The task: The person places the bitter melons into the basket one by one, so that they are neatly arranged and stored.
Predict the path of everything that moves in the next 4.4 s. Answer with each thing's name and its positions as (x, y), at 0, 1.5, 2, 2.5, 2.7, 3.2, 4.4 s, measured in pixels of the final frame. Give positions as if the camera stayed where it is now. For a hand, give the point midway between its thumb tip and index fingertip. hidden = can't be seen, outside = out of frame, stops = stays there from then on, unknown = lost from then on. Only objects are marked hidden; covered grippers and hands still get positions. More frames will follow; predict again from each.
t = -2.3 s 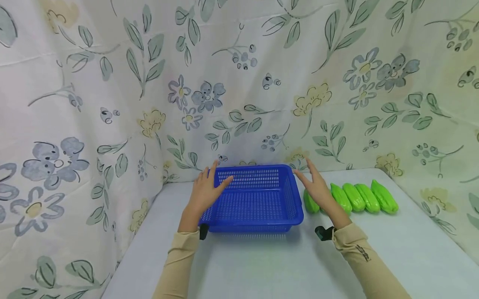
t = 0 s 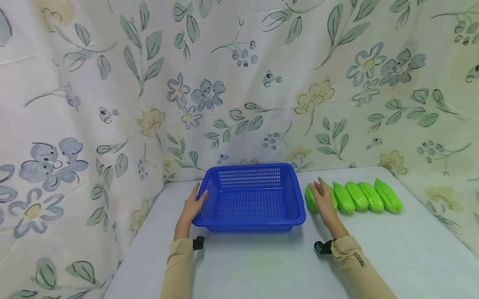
green bitter melon: (311, 199) (309, 194) (308, 192) (308, 188) (307, 187) (309, 182) (286, 163)
right hand: (317, 181) (312, 190) (312, 187) (312, 185) (312, 183) (314, 178) (291, 159)

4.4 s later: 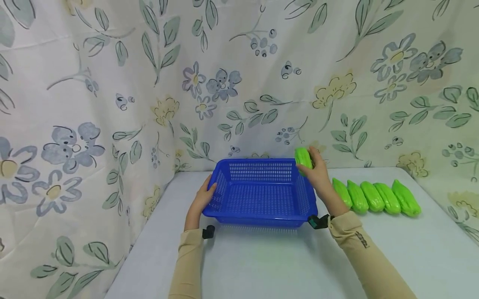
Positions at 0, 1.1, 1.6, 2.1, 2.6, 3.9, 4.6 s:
green bitter melon: (303, 159) (279, 156) (269, 157) (259, 158) (253, 160) (232, 169) (225, 175)
right hand: (306, 155) (280, 150) (269, 152) (259, 152) (253, 154) (231, 163) (223, 169)

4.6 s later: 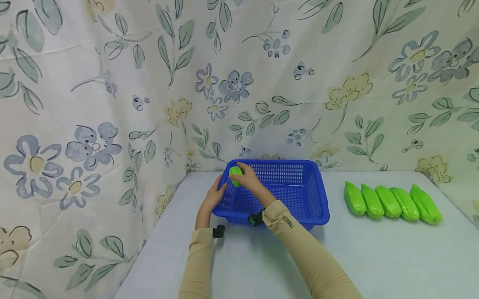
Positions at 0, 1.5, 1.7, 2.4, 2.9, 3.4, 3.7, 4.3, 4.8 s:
green bitter melon: (236, 175) (236, 191) (235, 193) (236, 193) (237, 203) stops
right hand: (233, 169) (227, 184) (228, 184) (228, 184) (230, 184) (232, 183) (233, 184) (236, 185) (244, 182)

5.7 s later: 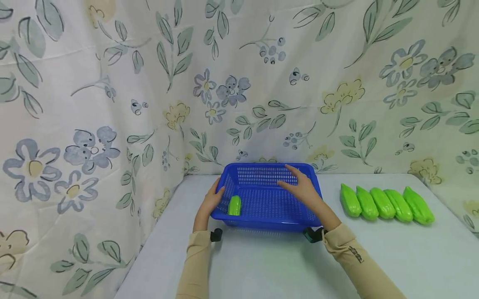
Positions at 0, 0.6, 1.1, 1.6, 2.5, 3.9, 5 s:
right hand: (282, 174) (294, 173) (306, 172) (320, 172) (338, 177) (347, 187) (349, 189)

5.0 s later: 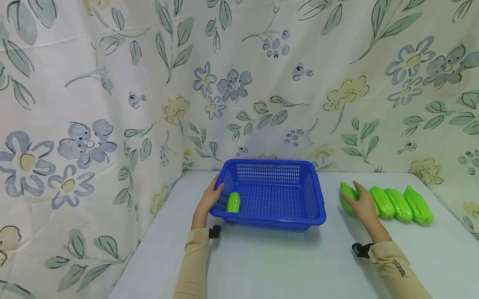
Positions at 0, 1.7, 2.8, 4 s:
green bitter melon: (348, 198) (344, 196) (341, 182) (329, 167)
right hand: (350, 188) (345, 194) (342, 180) (330, 163)

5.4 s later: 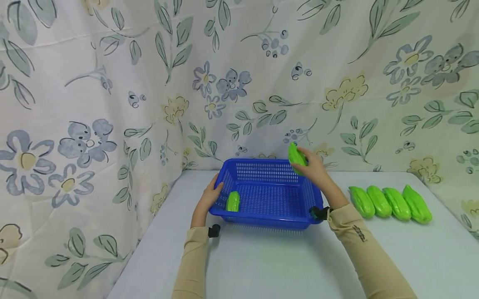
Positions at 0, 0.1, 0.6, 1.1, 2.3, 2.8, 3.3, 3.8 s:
green bitter melon: (297, 159) (295, 159) (285, 159) (273, 163) (255, 171) (251, 174) (249, 178) (248, 182)
right hand: (296, 156) (293, 156) (284, 157) (271, 159) (251, 167) (246, 171) (243, 175) (243, 180)

